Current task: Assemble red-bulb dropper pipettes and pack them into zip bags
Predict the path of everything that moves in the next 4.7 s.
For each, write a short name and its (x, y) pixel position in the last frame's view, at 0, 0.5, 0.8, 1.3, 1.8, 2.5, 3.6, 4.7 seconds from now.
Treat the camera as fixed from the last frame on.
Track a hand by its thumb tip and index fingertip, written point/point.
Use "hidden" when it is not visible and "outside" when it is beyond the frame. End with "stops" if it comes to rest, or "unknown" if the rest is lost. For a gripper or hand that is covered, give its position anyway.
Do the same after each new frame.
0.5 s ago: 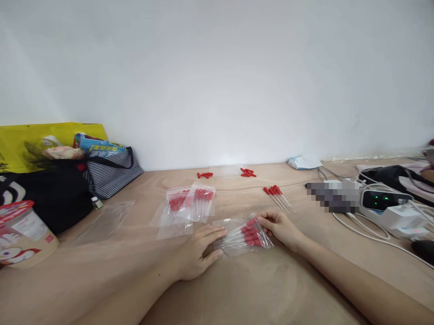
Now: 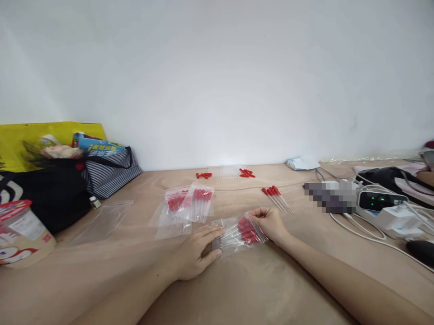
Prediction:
clear zip bag filled with red-bulb droppers: (239, 233) (237, 233) (238, 232) (222, 201) stops
clear zip bag: (105, 221) (105, 221) (105, 221) (105, 221) (105, 221) (110, 216) (243, 243) (243, 243)
left hand: (219, 252)/(227, 232) (221, 249)/(226, 236) (230, 268)/(244, 252) (244, 213)/(233, 204) (189, 213)/(189, 200) (114, 213)/(112, 222) (229, 259)/(237, 242) (229, 260)/(237, 243)
right hand: (245, 216)/(248, 219) (252, 211)/(250, 212) (254, 210)/(253, 213) (262, 205)/(261, 206) (258, 211)/(257, 210) (258, 214)/(255, 213) (276, 194)/(281, 197) (281, 189)/(292, 178)

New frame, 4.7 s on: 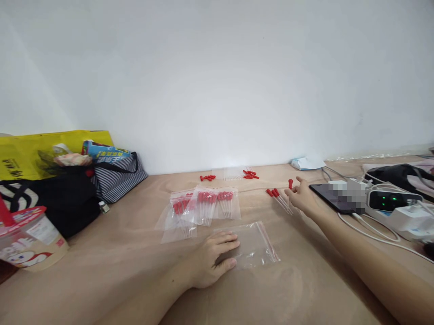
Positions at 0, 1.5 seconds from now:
red-bulb dropper pipette: (290, 192) (251, 238)
right hand: (286, 190)/(297, 178) (266, 234)/(266, 222)

